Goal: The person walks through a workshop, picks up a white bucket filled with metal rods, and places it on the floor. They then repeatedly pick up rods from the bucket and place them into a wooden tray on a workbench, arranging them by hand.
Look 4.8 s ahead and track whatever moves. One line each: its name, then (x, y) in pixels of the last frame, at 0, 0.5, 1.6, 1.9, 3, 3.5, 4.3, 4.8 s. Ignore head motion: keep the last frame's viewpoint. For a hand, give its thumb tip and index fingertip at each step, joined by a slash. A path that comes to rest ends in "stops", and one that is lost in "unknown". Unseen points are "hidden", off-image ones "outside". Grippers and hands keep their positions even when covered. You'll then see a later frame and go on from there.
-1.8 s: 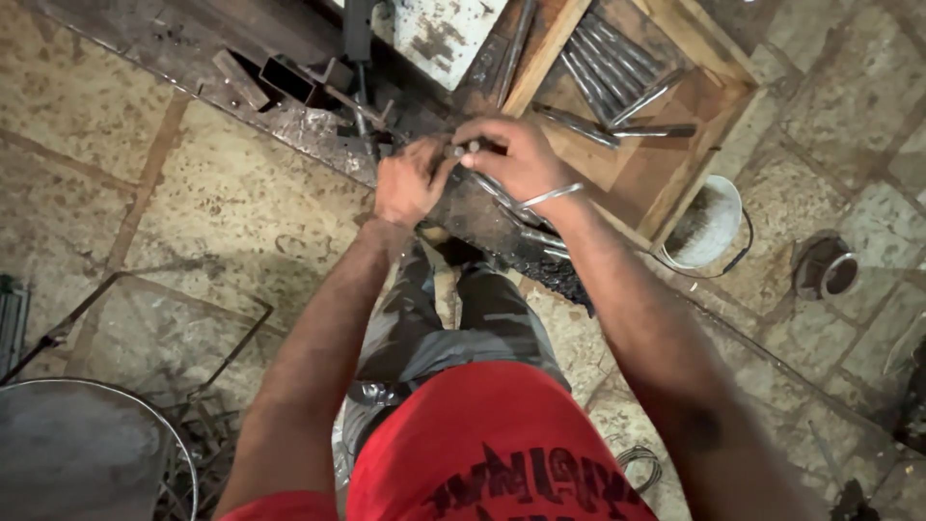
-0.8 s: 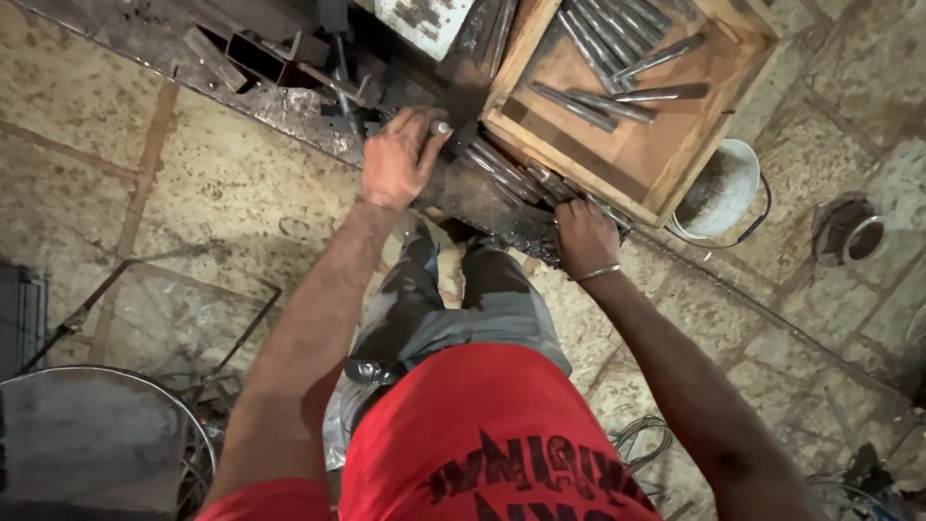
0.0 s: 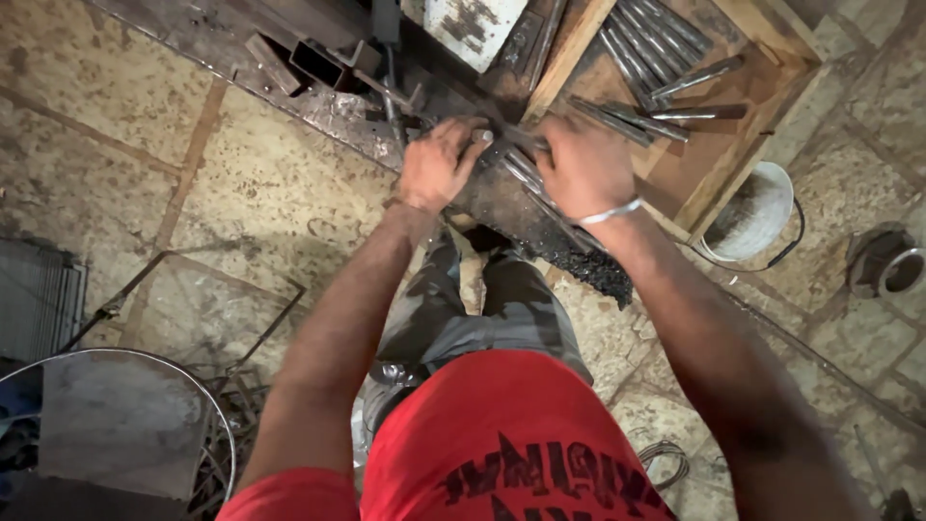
steel rod: (524, 137) (506, 127) (494, 134) (498, 135) (494, 131) (593, 260) (597, 14) (557, 34)
right hand: (538, 153)/(546, 137) (495, 138)/(502, 117) (490, 136)/(494, 127) (493, 134)/(493, 127) (486, 142)/(487, 119) (617, 251)/(600, 213) (582, 24)/(595, 3) (578, 18)/outside

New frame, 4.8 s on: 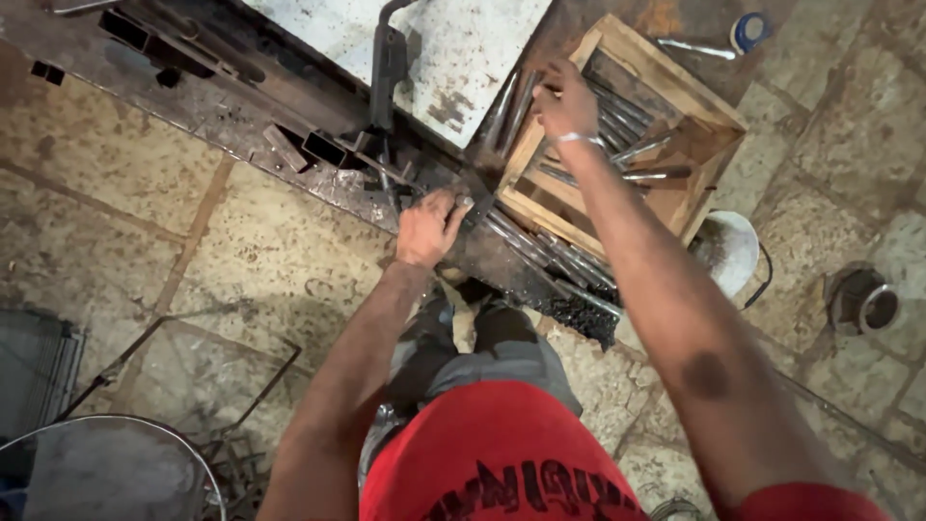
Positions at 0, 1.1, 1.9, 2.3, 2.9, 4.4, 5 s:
steel rod: hidden (553, 255) (478, 199) (466, 198) (463, 199) (587, 176) (587, 176)
steel rod: hidden hidden hidden hidden hidden (525, 267) (510, 196)
right hand: (540, 96)/(550, 65) (559, 259)/(563, 253) (489, 203)/(498, 197) (468, 204)/(473, 186) (469, 196)/(471, 188) (528, 283)/(534, 275) (495, 202)/(502, 194)

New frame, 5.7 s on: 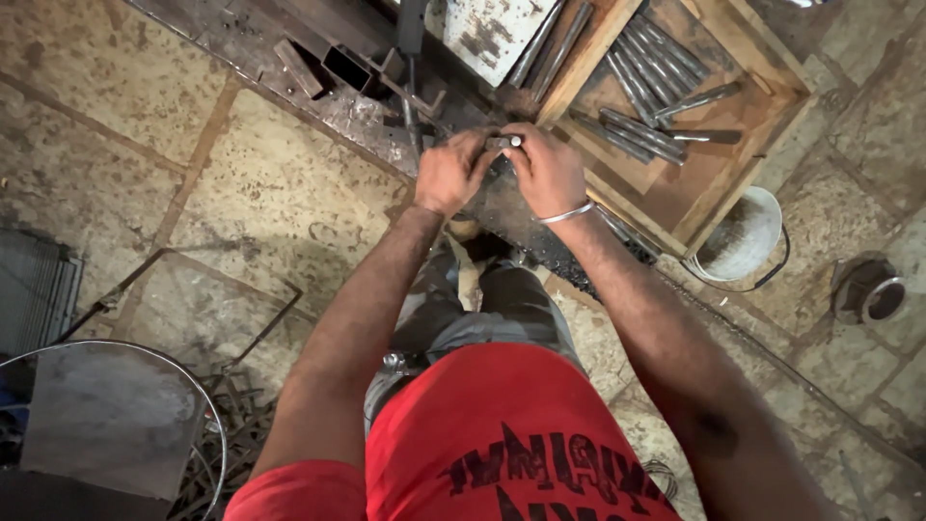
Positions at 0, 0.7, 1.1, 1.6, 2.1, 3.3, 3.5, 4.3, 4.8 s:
steel rod: (514, 142) (510, 140) (517, 137) (517, 143) (669, 103) (693, 113) stops
steel rod: hidden hidden hidden hidden hidden (535, 141) (516, 132) stops
right hand: (506, 150)/(509, 130) (507, 140)/(511, 130) (513, 137)/(513, 131) (518, 145)/(515, 131) (665, 103)/(674, 100) (520, 151)/(527, 133) (506, 144)/(512, 126) (513, 138)/(512, 128) (516, 136)/(514, 130)

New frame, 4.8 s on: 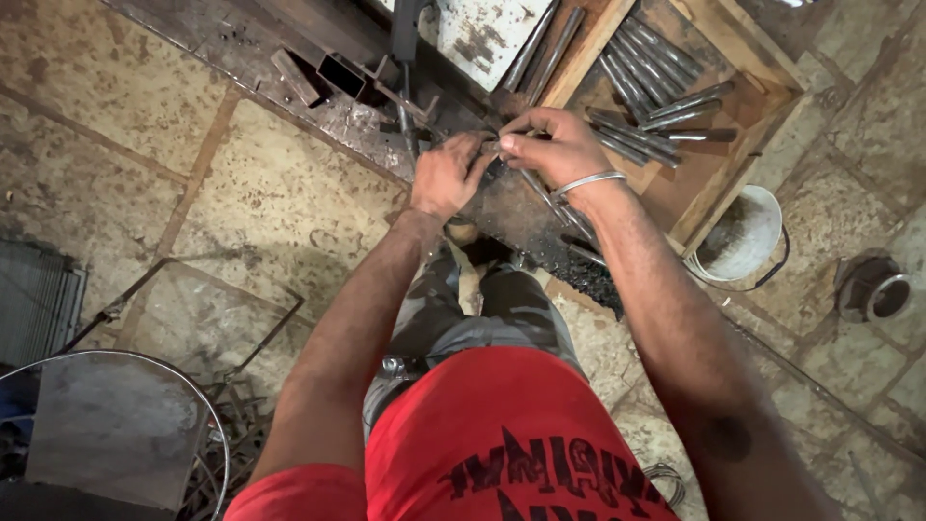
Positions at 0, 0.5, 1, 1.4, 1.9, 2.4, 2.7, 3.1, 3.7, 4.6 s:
steel rod: (508, 143) (632, 105) (693, 139) stops
steel rod: hidden (538, 187) (533, 180) (531, 179) (555, 188) (524, 141) (506, 139) (505, 145) (507, 141) (562, 102)
right hand: (506, 141)/(505, 136) (617, 102)/(621, 98) (544, 213)/(556, 200) (546, 206)/(549, 192) (550, 190)/(562, 180) (521, 149)/(537, 136) (504, 147)/(508, 129) (501, 153)/(505, 129) (504, 147)/(505, 134) (562, 114)/(567, 81)

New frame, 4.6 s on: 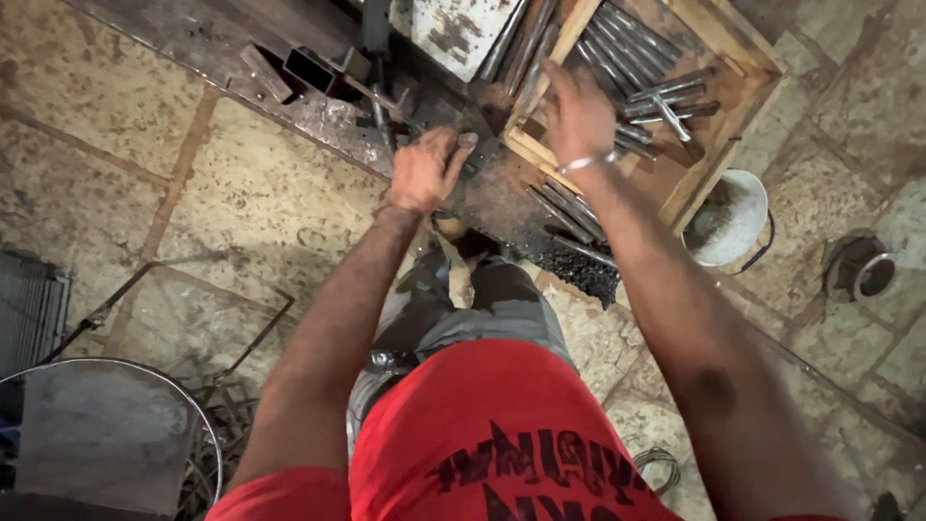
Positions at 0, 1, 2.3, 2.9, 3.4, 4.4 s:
steel rod: (541, 87) (524, 67) stops
steel rod: hidden (550, 169) (478, 133) (497, 130) (645, 83) (614, 59)
right hand: (543, 99)/(547, 65) (531, 171)/(545, 155) (476, 135)/(479, 122) (497, 143)/(498, 133) (644, 100)/(652, 82) (497, 144)/(508, 122)

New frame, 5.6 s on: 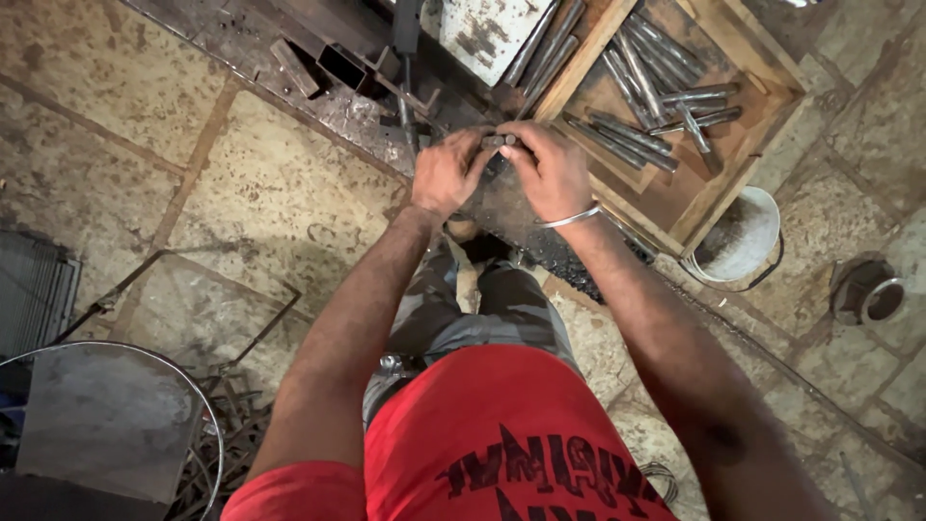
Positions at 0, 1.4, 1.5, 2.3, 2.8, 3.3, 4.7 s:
steel rod: (509, 140) (547, 83) (547, 89) (524, 87) stops
steel rod: hidden hidden hidden (584, 214) (599, 229) (581, 218) (510, 139)
right hand: (504, 148)/(506, 128) (567, 75)/(568, 62) (579, 66)/(575, 48) (576, 233)/(588, 204) (596, 249)/(610, 234) (573, 240)/(573, 218) (505, 150)/(513, 126)

